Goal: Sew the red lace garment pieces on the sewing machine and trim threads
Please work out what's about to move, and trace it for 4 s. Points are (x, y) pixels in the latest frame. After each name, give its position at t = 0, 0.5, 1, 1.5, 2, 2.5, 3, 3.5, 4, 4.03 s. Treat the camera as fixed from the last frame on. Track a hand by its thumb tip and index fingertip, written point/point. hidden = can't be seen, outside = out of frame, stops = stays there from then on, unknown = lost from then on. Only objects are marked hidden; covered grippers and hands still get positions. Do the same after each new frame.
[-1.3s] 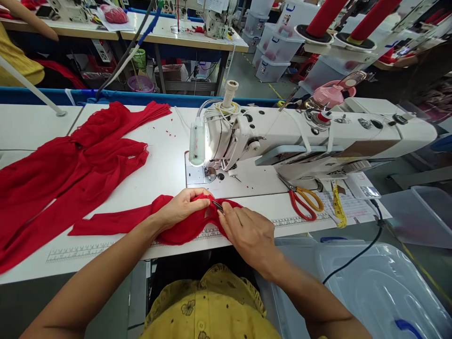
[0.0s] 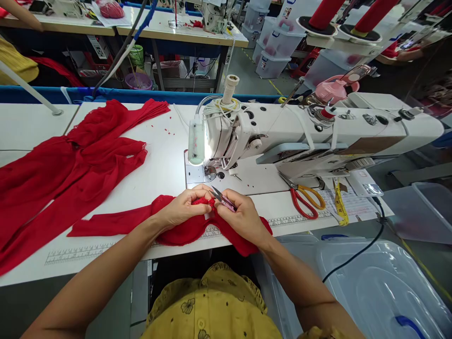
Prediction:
left hand: (213, 207)/(212, 210) (213, 202)/(211, 206) (213, 200)/(211, 202) (212, 201)/(213, 201) (212, 201)/(211, 203) (213, 202)/(212, 204) stops
right hand: (218, 205)/(227, 211) (214, 198)/(225, 207) (217, 203)/(223, 202) (221, 211)/(223, 202) (219, 209)/(224, 200) (223, 208)/(228, 200) (220, 211)/(226, 203) stops

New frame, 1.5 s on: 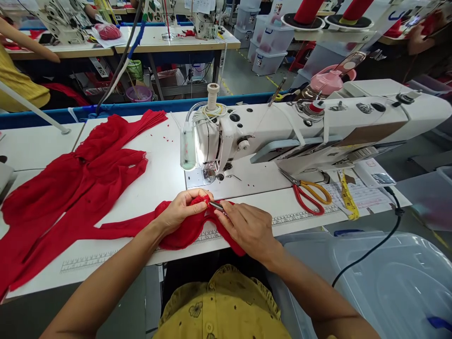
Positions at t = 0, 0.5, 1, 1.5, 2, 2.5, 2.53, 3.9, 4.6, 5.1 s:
small purple thread snips: (218, 207) (217, 206) (221, 205) (218, 206) (218, 207) (218, 206) (218, 206) (225, 199) (224, 210) (220, 208)
right hand: (219, 213)/(221, 204) (218, 211)/(222, 202) (221, 209)/(225, 201) (218, 213)/(223, 205) (221, 213)/(224, 204) (220, 212)/(223, 206) (220, 212)/(223, 207) (215, 201)/(223, 209) (223, 212)/(224, 205) (221, 213)/(225, 205)

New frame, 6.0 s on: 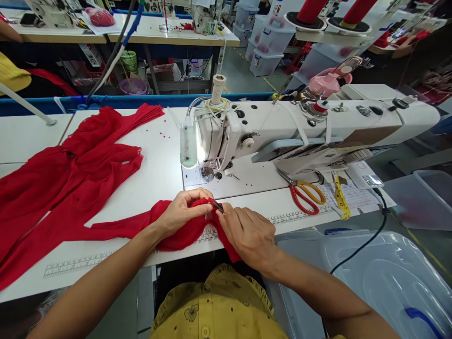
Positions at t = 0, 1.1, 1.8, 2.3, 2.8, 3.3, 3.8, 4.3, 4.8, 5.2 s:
red lace bra piece: (191, 229) (190, 228) (190, 229) (193, 228) (192, 228) (192, 229) (199, 228) (205, 225) (207, 205) (205, 203)
small purple thread snips: (218, 206) (222, 205) (227, 200) (231, 193) (232, 192) (230, 196) (231, 202) (224, 219) (219, 209) (222, 202)
left hand: (214, 205)/(209, 209) (213, 206)/(210, 208) (212, 205)/(210, 208) (213, 201)/(212, 206) (213, 200)/(210, 208) (214, 204)/(209, 208) (195, 197)/(202, 198) (201, 210)/(208, 206) (195, 202)/(202, 208) (195, 201)/(202, 206)
right hand: (219, 213)/(225, 205) (224, 212)/(228, 205) (215, 201)/(224, 212) (222, 193)/(214, 193) (221, 194)/(226, 200) (220, 202)/(228, 209) (213, 208)/(209, 199) (226, 210)/(212, 207) (216, 200)/(212, 199) (218, 195)/(215, 196)

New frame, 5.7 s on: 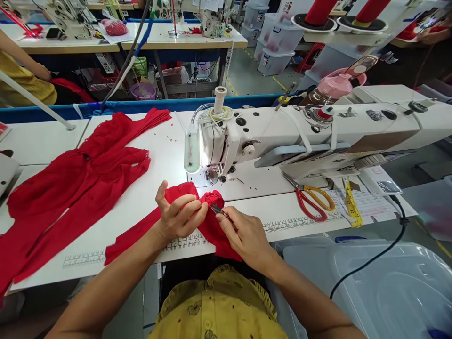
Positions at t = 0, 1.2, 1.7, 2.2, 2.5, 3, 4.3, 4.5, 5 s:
red lace bra piece: (208, 211) (209, 210) (210, 210) (210, 211) (205, 208) (194, 192) stops
small purple thread snips: (220, 212) (222, 210) (225, 211) (237, 205) (229, 203) (217, 208) (221, 211) stops
left hand: (200, 205)/(207, 209) (202, 201)/(207, 211) (203, 202)/(208, 212) (200, 203)/(208, 212) (219, 231)/(210, 230) (209, 200)/(202, 205) (209, 200)/(211, 199) stops
right hand: (219, 216)/(222, 224) (219, 211)/(224, 222) (219, 209)/(231, 221) (218, 211)/(220, 201) (224, 200)/(217, 196) (218, 206)/(209, 199) (212, 213)/(215, 218) (214, 209)/(218, 218) (215, 210)/(220, 218)

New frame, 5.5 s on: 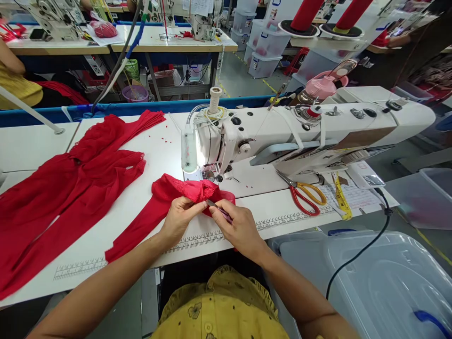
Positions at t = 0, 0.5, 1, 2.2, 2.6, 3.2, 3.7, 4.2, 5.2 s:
small purple thread snips: (220, 210) (220, 209) (228, 205) (219, 213) (218, 211) (219, 210) stops
right hand: (212, 208)/(215, 217) (213, 207)/(216, 212) (213, 206)/(216, 202) (214, 214)/(216, 219) (211, 210)/(216, 218) (211, 209)/(216, 218) (211, 208)/(217, 218) (212, 207)/(219, 218) (213, 207)/(221, 218)

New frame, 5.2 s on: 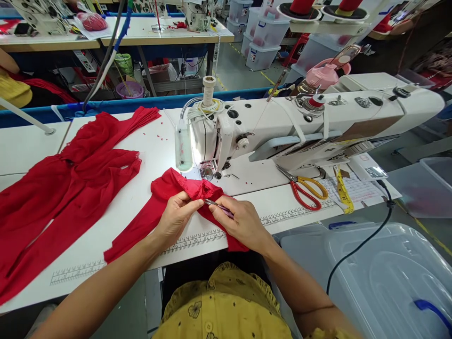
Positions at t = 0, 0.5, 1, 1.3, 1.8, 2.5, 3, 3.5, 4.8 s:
small purple thread snips: (220, 208) (220, 207) (219, 206) (219, 206) (218, 206) (215, 200) (215, 191) (215, 190) (218, 212)
right hand: (212, 206)/(220, 217) (210, 204)/(218, 217) (211, 203)/(218, 218) (210, 204)/(215, 216) (209, 204)/(216, 218) (204, 201)/(211, 207) (205, 198)/(213, 204) (205, 198)/(214, 204) (212, 212)/(213, 217)

